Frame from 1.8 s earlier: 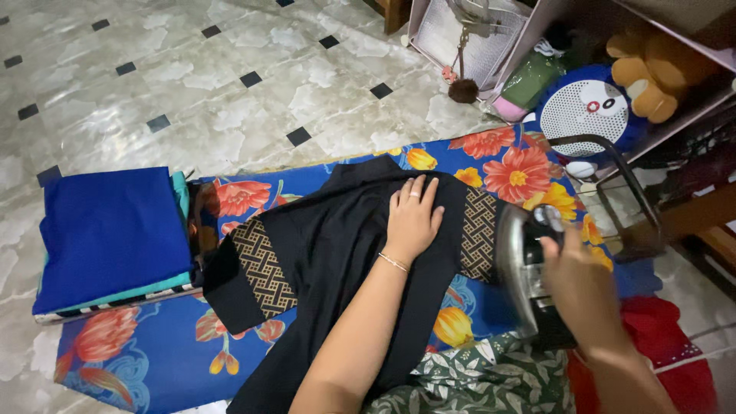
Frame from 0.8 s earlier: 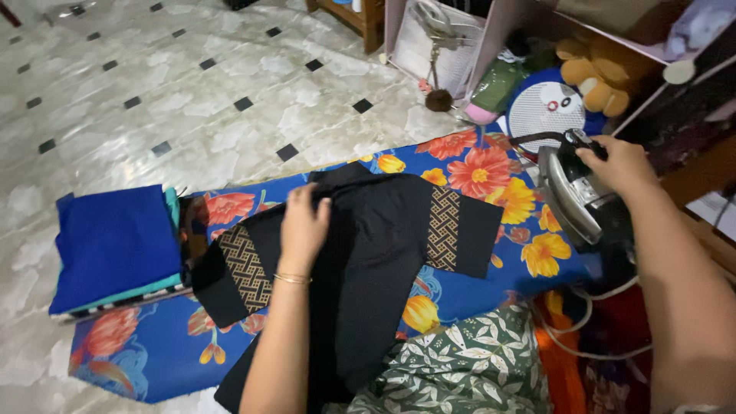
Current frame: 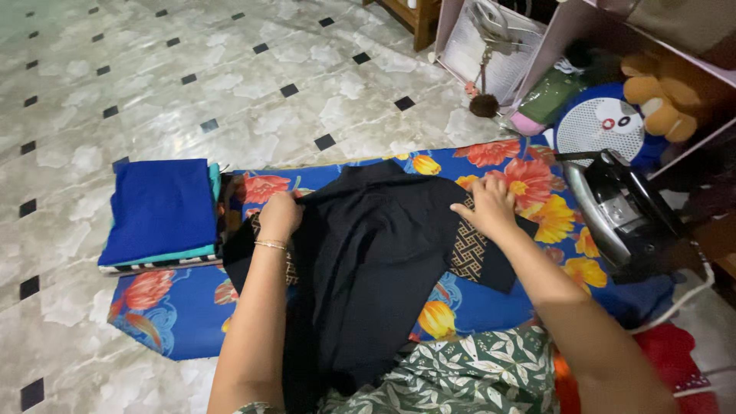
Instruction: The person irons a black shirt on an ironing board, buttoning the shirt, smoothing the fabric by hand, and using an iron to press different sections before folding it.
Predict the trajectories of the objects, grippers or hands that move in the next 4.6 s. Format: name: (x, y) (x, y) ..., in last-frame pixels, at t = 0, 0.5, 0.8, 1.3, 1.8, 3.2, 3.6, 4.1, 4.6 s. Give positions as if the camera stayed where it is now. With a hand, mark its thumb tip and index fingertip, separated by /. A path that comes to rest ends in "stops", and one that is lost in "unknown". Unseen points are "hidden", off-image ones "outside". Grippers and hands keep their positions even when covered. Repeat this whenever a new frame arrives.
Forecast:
black shirt with gold patterned band: (362, 265) (414, 237) (565, 122) (453, 207) (398, 233) (395, 246) (394, 251) (403, 249) (397, 245)
left hand: (302, 206)/(296, 200) (326, 142)/(327, 140) (427, 34)/(431, 24) (313, 115)/(323, 102) (289, 240)/(254, 223) (296, 230)/(265, 212) (285, 219)/(260, 212) (283, 182)/(270, 183) (391, 222)/(385, 203)
right hand: (454, 210)/(471, 187) (562, 172)/(559, 163) unknown

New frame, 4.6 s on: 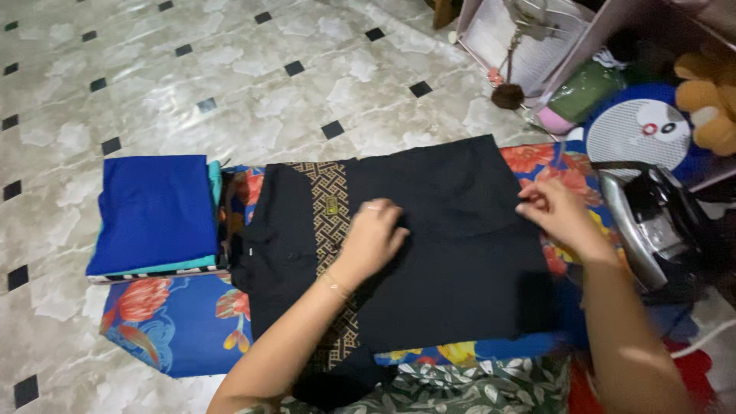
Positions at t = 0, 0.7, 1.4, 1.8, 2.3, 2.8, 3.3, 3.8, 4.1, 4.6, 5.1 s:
black shirt with gold patterned band: (408, 253) (381, 238) (377, 240) (378, 241) (379, 243) (384, 246) (382, 246) (386, 247) stops
left hand: (404, 232)/(399, 211) (462, 227)/(459, 221) (459, 227)/(459, 223) (462, 230)/(460, 224) (462, 237)/(462, 230) (463, 233)/(459, 226) (459, 230)/(455, 226) (462, 235)/(463, 230) (459, 233)/(463, 227) (462, 237)/(461, 233) (456, 238)/(459, 229)
right hand: (520, 209)/(526, 197) (474, 241)/(477, 231) (461, 233)/(466, 226) (464, 233)/(468, 229) (468, 232)/(474, 234) (478, 239)/(488, 215) (470, 235)/(468, 227) stops

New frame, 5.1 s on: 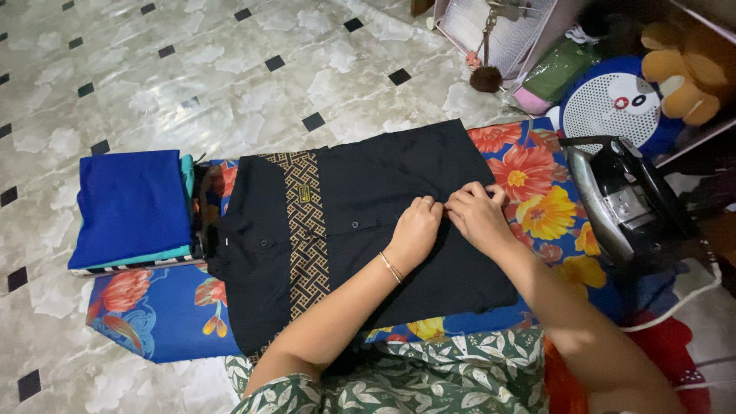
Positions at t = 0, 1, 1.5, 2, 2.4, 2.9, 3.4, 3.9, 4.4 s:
black shirt with gold patterned band: (357, 230) (355, 229) (356, 237) (356, 237) (356, 237) (356, 237) (374, 230) (367, 229) (383, 233)
left hand: (435, 218)/(437, 209) (442, 218)/(445, 208) (439, 245)/(440, 220) (443, 257)/(439, 219) (335, 220)/(301, 203) (300, 215)/(262, 205) (261, 165)/(244, 165) (346, 231)/(343, 214) (378, 231)/(378, 217)
right hand: (450, 214)/(449, 207) (451, 215)/(451, 207) (466, 232)/(466, 222) (441, 236)/(446, 204) (435, 166)/(449, 135) (472, 138)/(497, 114) (465, 127)/(479, 130) (458, 200)/(464, 183) (409, 218)/(412, 214)

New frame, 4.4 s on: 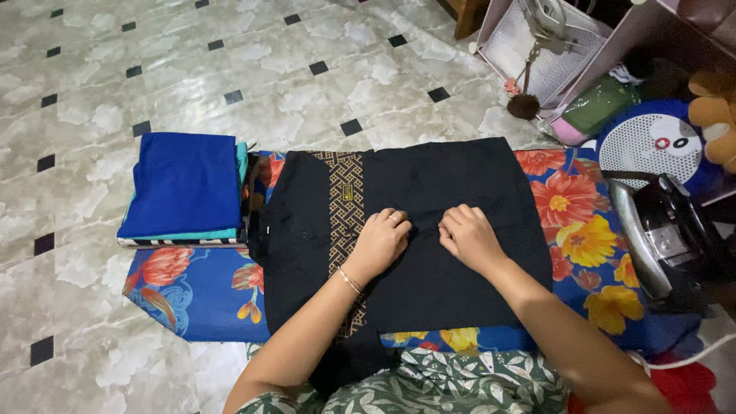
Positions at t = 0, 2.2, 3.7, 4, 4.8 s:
black and silver clothes iron: (665, 239) (524, 287) (315, 267) (347, 300) (422, 294)
black shirt with gold patterned band: (414, 241) (389, 238) (396, 213) (391, 226) (399, 231)
left hand: (407, 239)/(409, 225) (292, 323)/(279, 341) (305, 332)/(296, 352) (304, 334)/(294, 355) (313, 357)/(309, 359)
right hand: (439, 230)/(443, 227) (503, 317)/(550, 286) (306, 277)/(337, 240) (339, 315)/(365, 275) (413, 311)/(437, 271)

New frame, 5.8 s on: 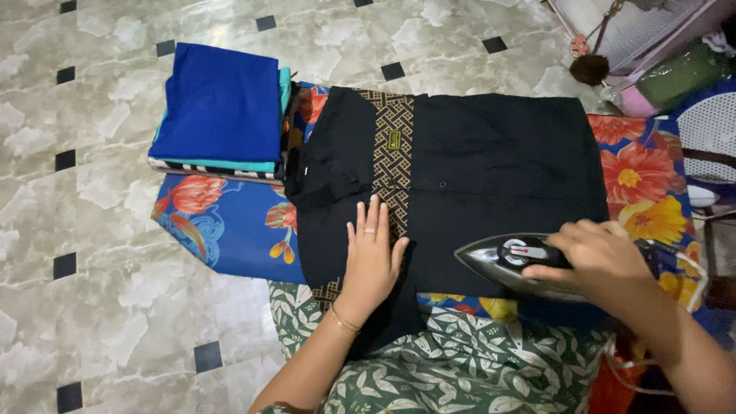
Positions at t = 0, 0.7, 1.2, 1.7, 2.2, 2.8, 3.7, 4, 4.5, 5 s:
black and silver clothes iron: (538, 265) (483, 224) (494, 262) (487, 252) (480, 229) (588, 233) (547, 275) (497, 232) (489, 274) (474, 228)
left hand: (405, 241)/(380, 207) (397, 239)/(376, 206) (391, 237)/(374, 206) (390, 235)/(374, 204) (386, 237)/(370, 205) (386, 235)/(370, 203) (387, 235)/(370, 203) (386, 234)/(370, 202) (342, 229)/(318, 203) (342, 230)/(317, 203)
right hand: (523, 280)/(546, 245) (445, 223)/(495, 206) (461, 274)/(504, 245) (457, 262)/(504, 240) (446, 232)/(495, 217) (553, 239)/(600, 220) (513, 297)/(545, 258) (462, 238)/(505, 219) (455, 294)/(494, 261) (440, 230)/(492, 212)

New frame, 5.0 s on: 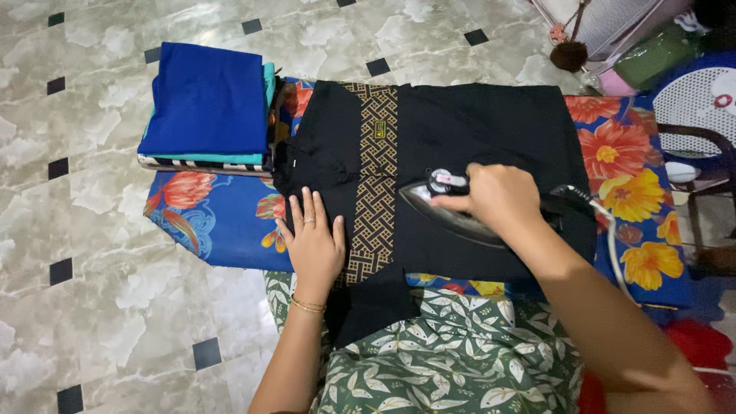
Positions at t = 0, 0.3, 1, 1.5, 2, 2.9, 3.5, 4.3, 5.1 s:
black and silver clothes iron: (466, 207) (476, 253) (470, 246) (470, 207) (551, 238) (580, 268) (700, 273) (588, 229) (475, 185)
black shirt with gold patterned band: (423, 167) (423, 167) (423, 167) (423, 167) (423, 167) (423, 167) (452, 195) (446, 222) (439, 231)
left hand: (338, 218)/(313, 193) (335, 223)/(310, 199) (332, 224)/(306, 201) (330, 227)/(304, 203) (327, 226)/(300, 201) (380, 243)/(358, 214) (440, 285)/(436, 282) (318, 181)/(288, 177) (299, 197)/(279, 169)
right hand: (433, 210)/(482, 191) (450, 269)/(489, 236) (440, 257)/(484, 232) (438, 211)/(485, 192) (518, 252)/(560, 229) (563, 281)/(600, 248) (726, 261)/outside unknown

